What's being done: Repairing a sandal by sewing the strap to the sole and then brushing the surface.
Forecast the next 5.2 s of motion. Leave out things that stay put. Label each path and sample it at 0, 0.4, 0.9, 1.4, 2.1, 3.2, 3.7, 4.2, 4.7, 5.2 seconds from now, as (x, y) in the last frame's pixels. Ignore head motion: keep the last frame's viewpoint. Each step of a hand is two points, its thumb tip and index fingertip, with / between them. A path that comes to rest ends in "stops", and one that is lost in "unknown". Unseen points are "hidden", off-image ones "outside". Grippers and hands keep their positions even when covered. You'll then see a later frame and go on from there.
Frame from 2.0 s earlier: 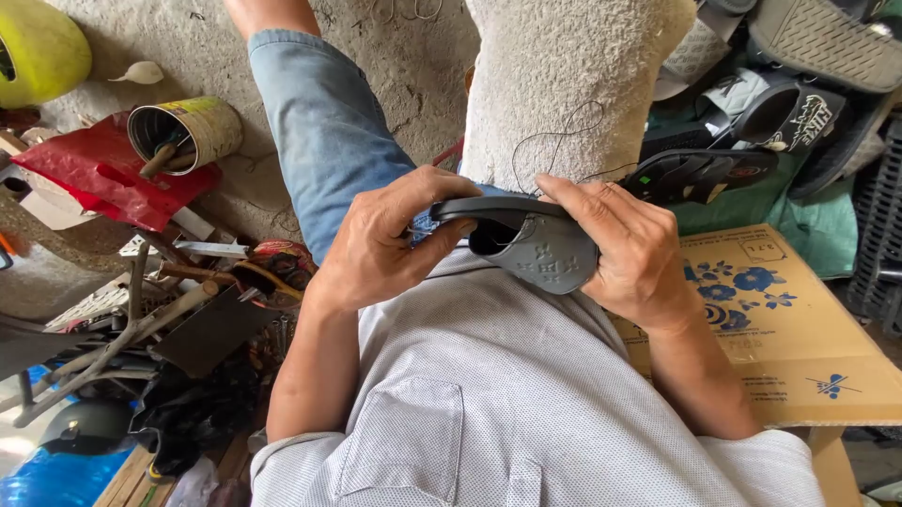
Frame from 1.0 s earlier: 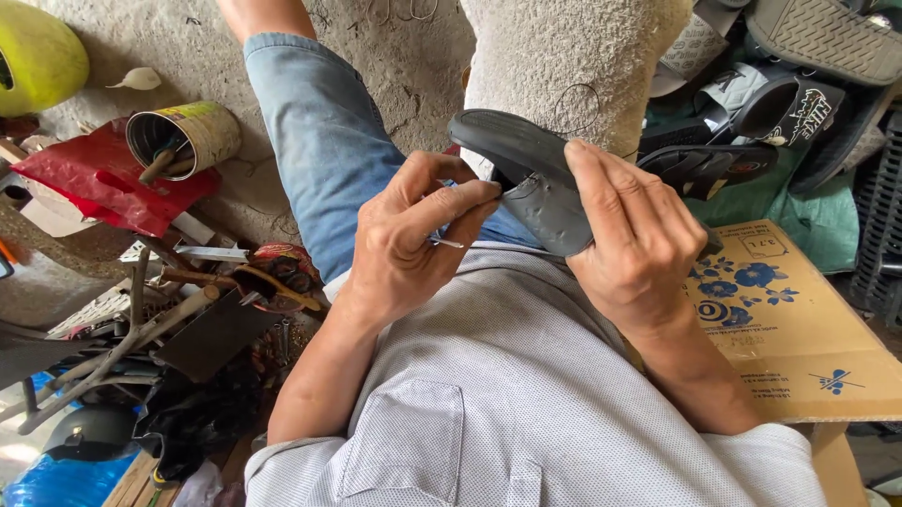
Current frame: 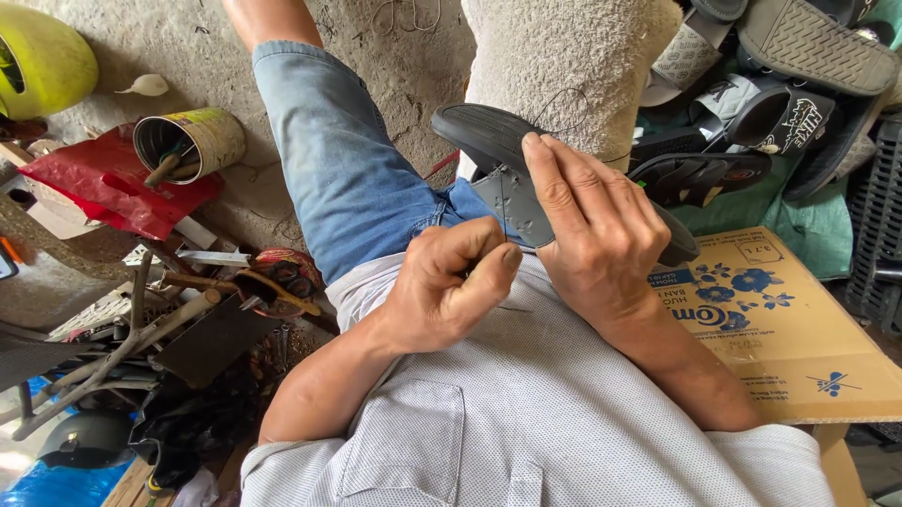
grey and black slide sandal: (521, 183) (535, 174) (536, 172) (534, 171) (534, 171) (538, 171) (544, 169) (543, 165) (546, 165) (532, 165)
sewing awl: (462, 275) (467, 210) (430, 297) (476, 177) (483, 171) (433, 194) (469, 143) (469, 140) (454, 137) (445, 138)
black sewing thread: (503, 211) (567, 93) stops
left hand: (515, 250)/(473, 280) (460, 230)/(473, 202) (472, 270)/(504, 242) (448, 195)/(476, 170) (446, 193)/(480, 165) (473, 157)/(451, 92) (493, 131)/(489, 72) (490, 130)/(489, 74) (479, 128)/(480, 84) (473, 130)/(473, 90)
right hand: (576, 181)/(530, 136) (578, 168)/(553, 129) (595, 163)/(556, 126) (563, 163)/(555, 124) (589, 167)/(553, 124) (541, 163)/(567, 135) (566, 164)/(556, 146) (574, 162)/(558, 154) (552, 162)/(581, 150) (588, 161)/(533, 154)

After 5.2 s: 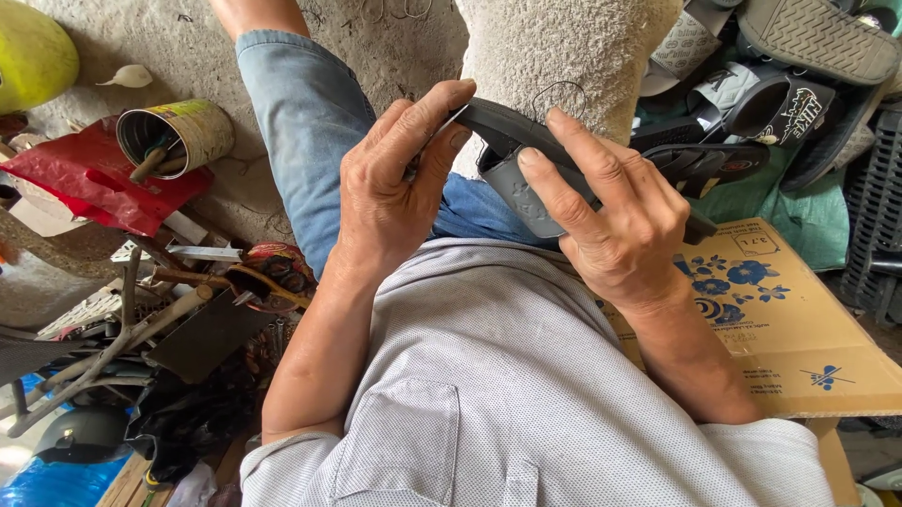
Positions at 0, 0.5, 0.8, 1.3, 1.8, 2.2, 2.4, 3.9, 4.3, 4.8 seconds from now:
grey and black slide sandal: (524, 166) (521, 167) (525, 181) (515, 200) (529, 196) (533, 194) (533, 192) (561, 191) stops
sewing awl: (434, 138) (429, 144) (430, 155) (436, 154) (445, 147) (449, 148) (449, 144) (501, 171) (499, 166) (494, 168)
black sewing thread: (558, 87) (558, 87) (548, 118) (534, 161) (545, 151) (589, 109) (622, 100) (624, 108) stops
left hand: (463, 128)/(462, 87) (461, 141)/(460, 95) (467, 155)/(463, 117) (473, 160)/(462, 133) (484, 144)/(470, 123) (481, 140)/(474, 127) (482, 136)/(474, 125) (536, 185)/(537, 52) (538, 181)/(535, 52) (535, 179)/(530, 51)
right hand: (582, 162)/(524, 154) (576, 166)/(529, 168) (551, 277)/(553, 178) (518, 184)/(522, 171) (520, 179)/(526, 169) (655, 85)/(643, 83) (801, 9)/(781, 26) (597, 195)/(589, 115) (594, 190)/(575, 120) (579, 172)/(573, 116)

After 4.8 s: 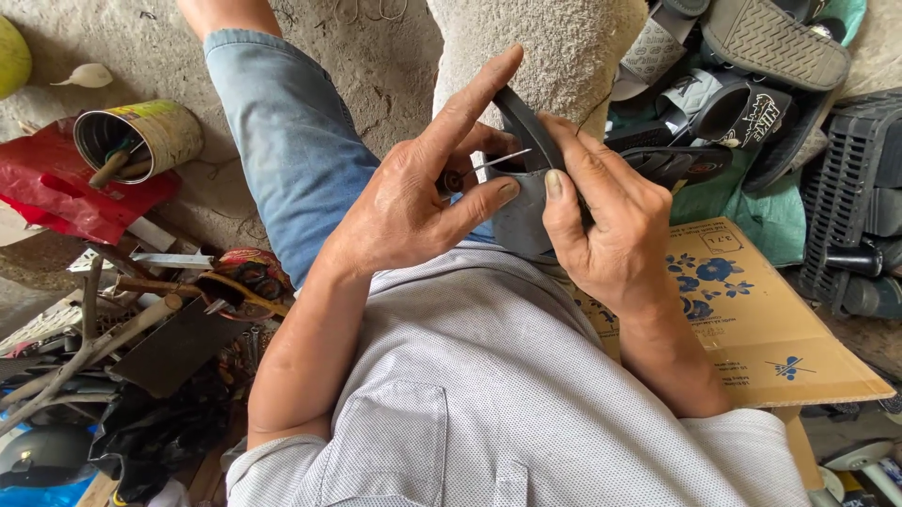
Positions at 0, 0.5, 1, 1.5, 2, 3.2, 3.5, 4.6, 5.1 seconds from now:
grey and black slide sandal: (531, 190) (555, 182) (568, 103) (537, 127) (599, 127) (668, 151) (613, 122) (585, 95) (580, 95)
sewing awl: (471, 170) (474, 165) (465, 195) (456, 225) (448, 253) (525, 321) (470, 282) hidden hidden
left hand: (512, 182)/(504, 55) (521, 175)/(499, 44) (470, 200)/(457, 116) (447, 219)/(450, 135) (506, 260)/(491, 148) (573, 324)/(600, 229) (526, 276)/(526, 155) (444, 196)/(460, 138) (442, 189)/(460, 139)
right hand: (554, 174)/(547, 120) (570, 233)/(589, 143) (569, 169)/(586, 95) (642, 136)/(607, 57) (678, 122)/(644, 119) (669, 94)/(639, 48) (686, 102)/(671, 59) (652, 127)/(642, 63) (651, 124)/(651, 52)

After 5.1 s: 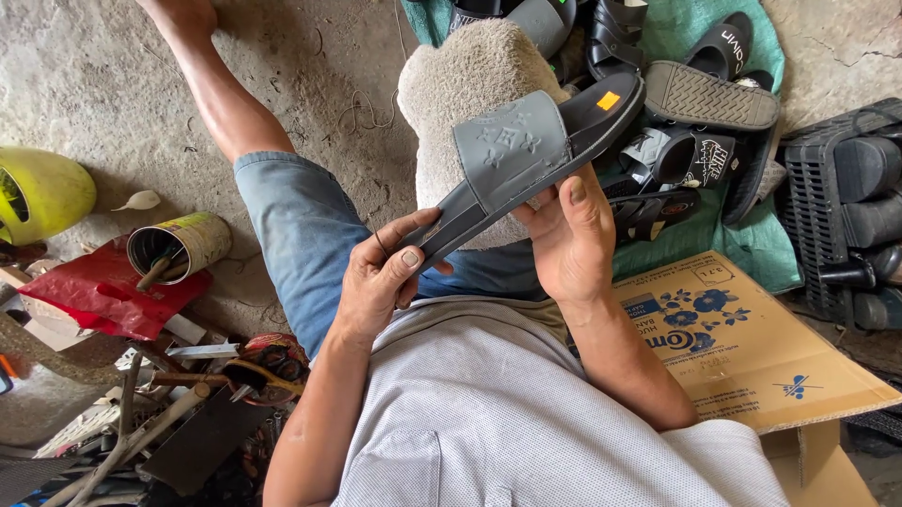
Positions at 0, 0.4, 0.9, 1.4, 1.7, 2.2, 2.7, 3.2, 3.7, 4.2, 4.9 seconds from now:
grey and black slide sandal: (516, 169) (525, 174) (540, 172) (530, 202) (522, 215) (495, 245) (449, 269) (451, 269) (477, 270) (447, 309) (424, 279)
sewing awl: hidden hidden hidden (408, 277) (451, 310) (407, 304) (399, 293) (403, 304) (378, 326) (380, 306) (326, 275)
left hand: (420, 252)/(434, 212) (438, 261)/(438, 213) (465, 289)/(452, 223) (462, 261)/(445, 214) (476, 268)/(488, 243) (465, 294)/(452, 237) (448, 288)/(442, 277) (452, 291)/(449, 288) (435, 284)/(440, 275) (418, 287)/(415, 253) (373, 263)/(369, 234)
right hand: (572, 183)/(564, 132) (564, 180)/(563, 144) (593, 180)/(567, 150) (582, 179)/(559, 180) (576, 200)/(556, 210) (522, 255)/(481, 224) (458, 301)/(431, 201) (467, 283)/(430, 209) (514, 239)/(477, 232) (466, 293)/(418, 265) (468, 281)/(456, 253)

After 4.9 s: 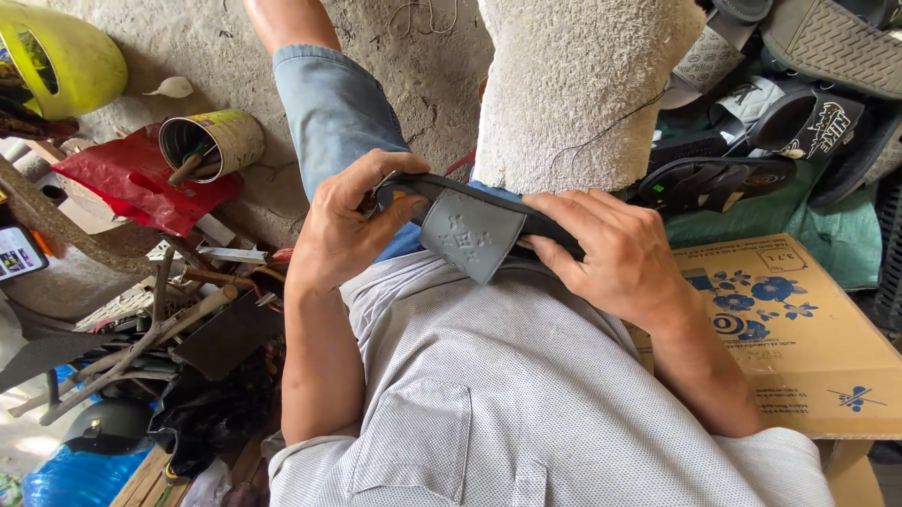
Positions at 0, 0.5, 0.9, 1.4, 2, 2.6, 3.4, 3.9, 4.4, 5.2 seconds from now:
grey and black slide sandal: (482, 225) (522, 215) (528, 217) (544, 206) (563, 192) (608, 168) (713, 195) (716, 195) (714, 187) (686, 185)
sewing awl: (372, 204) (415, 211) (421, 221) (399, 224) (458, 246) (470, 269) (489, 305) (490, 310) (499, 304) (510, 287)
black sewing thread: (592, 134) (603, 128) (601, 132) (676, 122) (679, 106) (684, 98) (690, 89) (690, 92) (690, 95) (696, 83)
left hand: (427, 197)/(427, 163) (456, 208)/(464, 170) (467, 208)/(472, 171) (459, 217)/(462, 177) (444, 195)/(507, 189) (456, 192)/(477, 165) (539, 281)/(560, 236) (546, 287)/(561, 239) (546, 273)/(563, 232) (481, 248)/(562, 227)
right hand: (531, 235)/(524, 200) (562, 209)/(567, 174) (568, 216)/(574, 178) (598, 208)/(660, 141) (608, 188)/(666, 134) (857, 155)/(762, 53) (859, 171)/(749, 149) (840, 168)/(767, 133) (851, 149)/(752, 129) (828, 153)/(710, 131)

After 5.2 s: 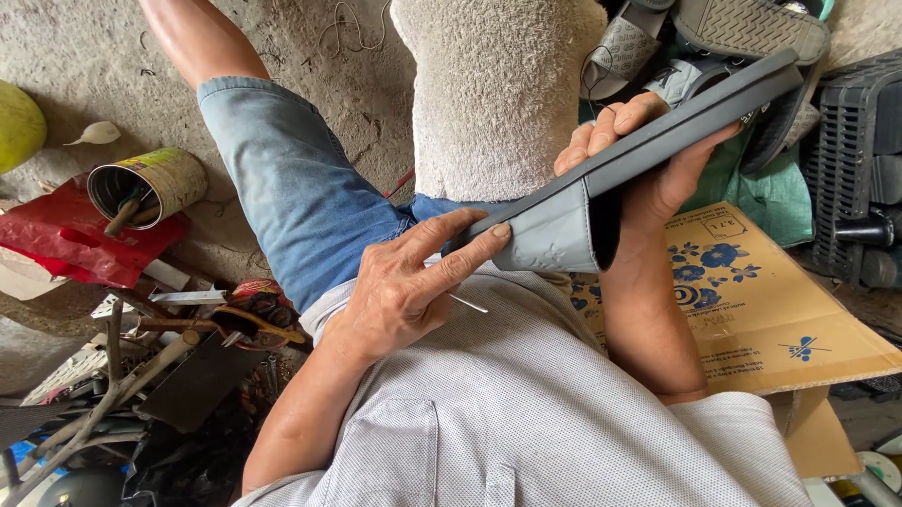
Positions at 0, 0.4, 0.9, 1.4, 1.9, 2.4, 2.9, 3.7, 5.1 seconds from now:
grey and black slide sandal: (606, 180) (609, 168) (606, 165) (575, 148) (494, 127) (474, 129) (492, 148) (478, 150) (630, 86)
sewing awl: (459, 300) (448, 299) (460, 299) (430, 258) (329, 187) (308, 186) (365, 246) hidden (321, 189)
left hand: (428, 265)/(498, 235) (468, 257)/(491, 229) (476, 256)/(501, 228) (452, 230)/(473, 193) (395, 190)/(398, 153) (373, 187)/(383, 154) (402, 211)/(411, 176) (394, 201)/(391, 167) (377, 180)/(378, 158)
right hand: (725, 135)/(620, 126) (740, 114)/(648, 97) (741, 120)/(635, 107) (684, 76)/(624, 72) (665, 100)/(616, 61) (666, 108)/(636, 81) (543, 190)/(516, 173) (591, 166)/(547, 144) (729, 110)/(709, 73)

